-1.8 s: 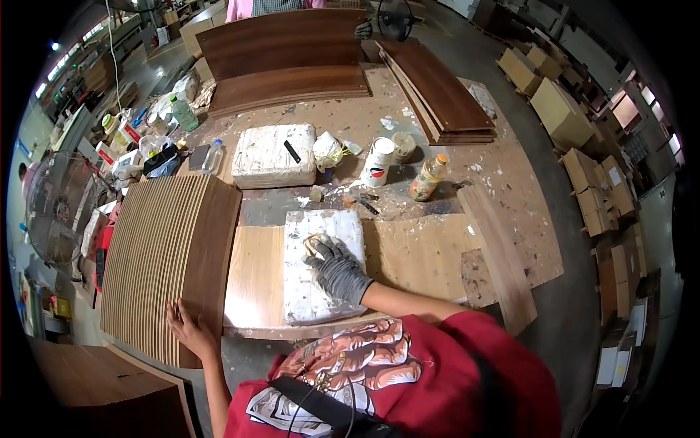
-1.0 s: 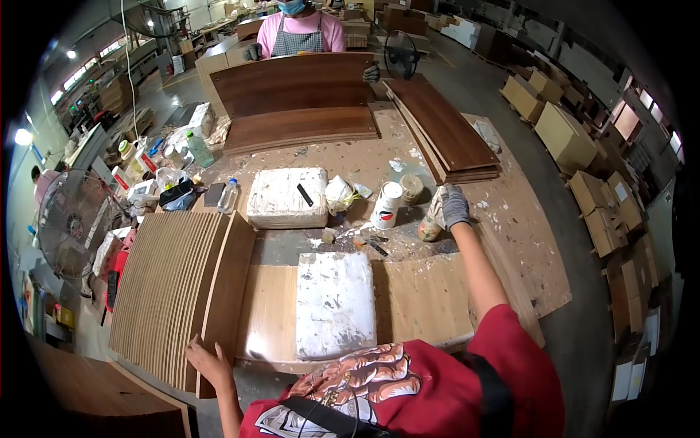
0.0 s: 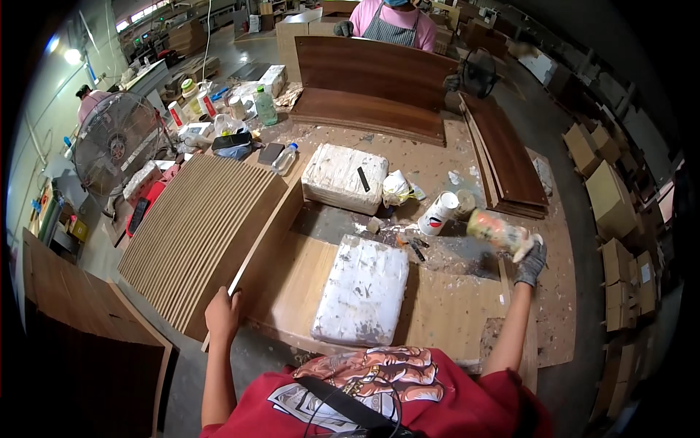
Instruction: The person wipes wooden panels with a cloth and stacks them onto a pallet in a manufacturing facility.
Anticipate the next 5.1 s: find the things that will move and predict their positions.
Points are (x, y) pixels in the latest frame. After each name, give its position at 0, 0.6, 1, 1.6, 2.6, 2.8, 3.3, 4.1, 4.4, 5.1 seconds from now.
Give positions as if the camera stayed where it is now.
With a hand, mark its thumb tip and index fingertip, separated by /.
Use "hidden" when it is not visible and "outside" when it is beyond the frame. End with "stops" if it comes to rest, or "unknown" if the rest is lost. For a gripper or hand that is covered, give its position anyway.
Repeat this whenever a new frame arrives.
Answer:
crumpled white cloth: (525, 246) (508, 235) (532, 272) (487, 226) (407, 280) (395, 281) (355, 286) (431, 288) (492, 292) (333, 314)
plastic bottle with orange cap: (498, 232) (481, 244) (521, 236) (476, 238) (479, 230) stops
light oak wooden panel: (260, 254) (263, 258) (268, 256) (262, 258) (354, 289) (353, 287) (343, 283) (344, 289) (351, 312) (357, 312)
left hand: (237, 294)/(227, 302) (235, 293)/(226, 298) (236, 290)/(229, 299) (231, 289)/(222, 292) (308, 298)/(294, 292) (285, 265)/(288, 260) (265, 297)/(252, 274) (241, 288)/(252, 287) (256, 321)/(254, 298) (261, 328)/(259, 314)
right hand: (523, 237)/(523, 234) (510, 226)/(515, 222) (537, 252)/(532, 246) (489, 216)/(495, 212) (415, 275)/(420, 258) (393, 287)/(399, 262) (348, 292)/(356, 262) (447, 277)/(452, 271) (505, 291)/(505, 279) (331, 319)/(335, 303)

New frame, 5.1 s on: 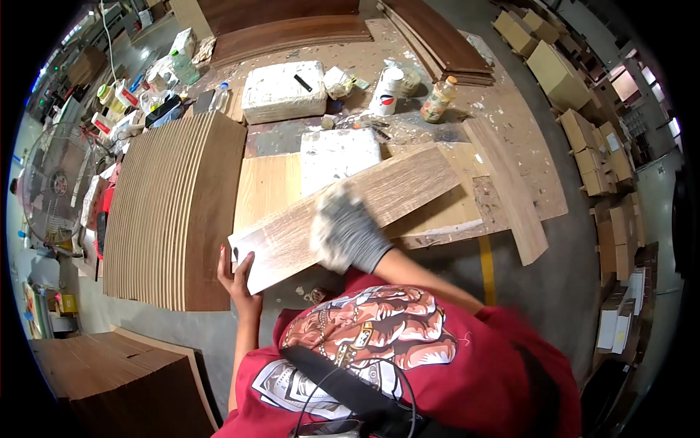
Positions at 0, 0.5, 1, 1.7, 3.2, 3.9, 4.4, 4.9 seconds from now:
crumpled white cloth: (326, 222) (440, 181) (476, 135) (433, 152) (509, 204) (527, 195) (543, 261) (545, 226)
light oak wooden panel: (350, 212) (347, 211) (331, 202) (328, 203) (478, 202) (507, 195) (510, 194) (512, 184)
left hand: (259, 271)/(250, 255) (245, 266)/(250, 254) (218, 265)/(218, 257) (232, 263)/(234, 258) (460, 256)/(456, 250) (522, 269)/(519, 271) (523, 266)/(514, 270) (513, 266)/(506, 272)
right hand: (326, 229)/(324, 210) (448, 166)/(448, 164) (477, 134)/(478, 124) (435, 151)/(433, 147) (505, 185)/(506, 194) (520, 186)/(519, 181) (539, 251)/(540, 256) (547, 210)/(550, 218)

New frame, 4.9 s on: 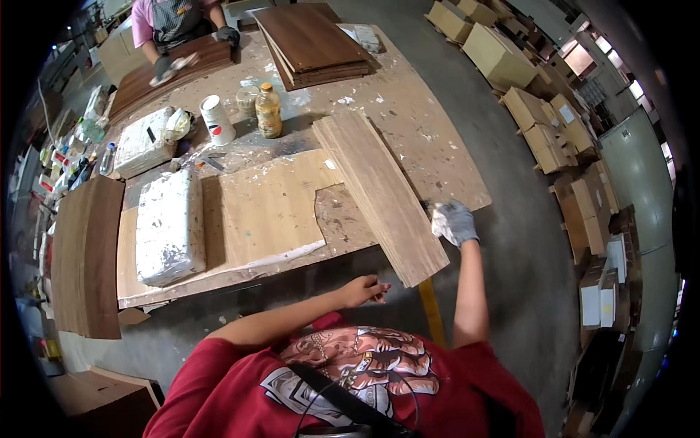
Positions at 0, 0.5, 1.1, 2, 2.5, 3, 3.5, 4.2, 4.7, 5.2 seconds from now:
crumpled white cloth: (440, 223) (399, 195) (323, 191) (195, 211) (248, 114) (284, 92) (285, 94) (294, 98) (314, 115) (281, 96)
plastic bottle with orange cap: (268, 112) (268, 112) (268, 112) (268, 112) (268, 112) (289, 117) (289, 117) (296, 120) (340, 74) (287, 120)
light oak wooden panel: (103, 254) (103, 254) (103, 254) (110, 249) (93, 261) (115, 232) (162, 239) (168, 241) stops
left hand: (386, 285)/(382, 292) (152, 316)/(164, 309) (108, 316)/(85, 310) (112, 327)/(111, 324) (78, 339)/(79, 334) (63, 329)/(69, 327) (87, 299)/(97, 301) (80, 303)/(97, 304) stops
right hand: (439, 203)/(446, 211) (381, 188)/(403, 170) (340, 174)/(323, 174) (193, 222)/(192, 201) (253, 98)/(250, 96) (277, 87)/(286, 79) (280, 93)/(289, 79) (289, 91)/(300, 84) (323, 86)/(314, 83) (275, 90)/(281, 82)

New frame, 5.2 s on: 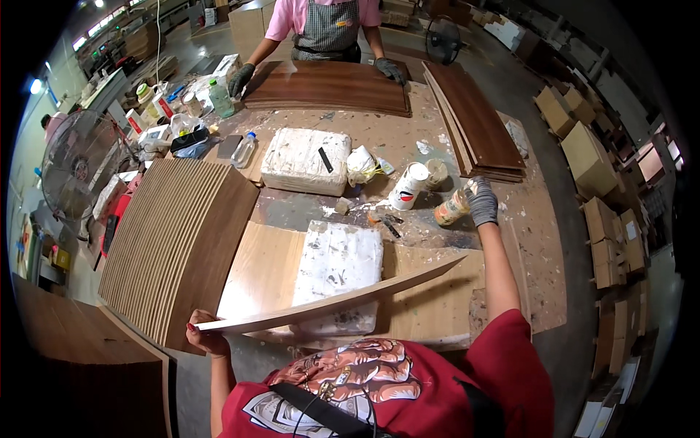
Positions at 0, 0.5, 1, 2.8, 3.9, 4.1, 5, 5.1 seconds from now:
crumpled white cloth: (469, 193) (477, 201) (352, 272) (319, 268) (488, 249) (423, 253) (396, 252) (399, 263)
light oak wooden panel: (339, 300) (331, 299) (308, 298) (334, 276) (337, 296) (337, 296) (322, 294) (323, 303)
left hand: (189, 325)/(210, 326) (185, 317)/(213, 319) (192, 297)/(212, 306) (213, 260)/(223, 275) (252, 345)/(245, 340) (255, 344)/(251, 338) (239, 323)/(239, 308) (233, 320)/(229, 305)
right hand: (467, 185)/(473, 178) (477, 188)/(478, 184) (355, 279)/(346, 260) (316, 296)/(312, 276) (497, 244)/(494, 238) (426, 251)/(418, 248) (391, 248)/(401, 252) (391, 261)/(403, 266)

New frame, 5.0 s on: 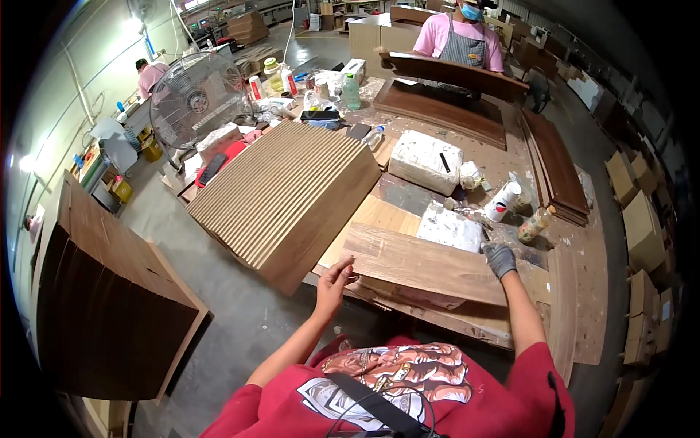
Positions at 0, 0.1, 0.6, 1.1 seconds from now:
crumpled white cloth: (485, 250) (485, 259) (477, 320) (560, 356)
light oak wooden panel: (423, 265) (422, 273) (429, 301) (547, 322)
left hand: (346, 268)/(349, 257) (340, 265)/(337, 253) (381, 274)/(382, 278) (536, 300)/(533, 295)
right hand: (482, 244)/(487, 252) (481, 254)/(487, 263) (480, 307)/(476, 321) (558, 353)/(558, 364)

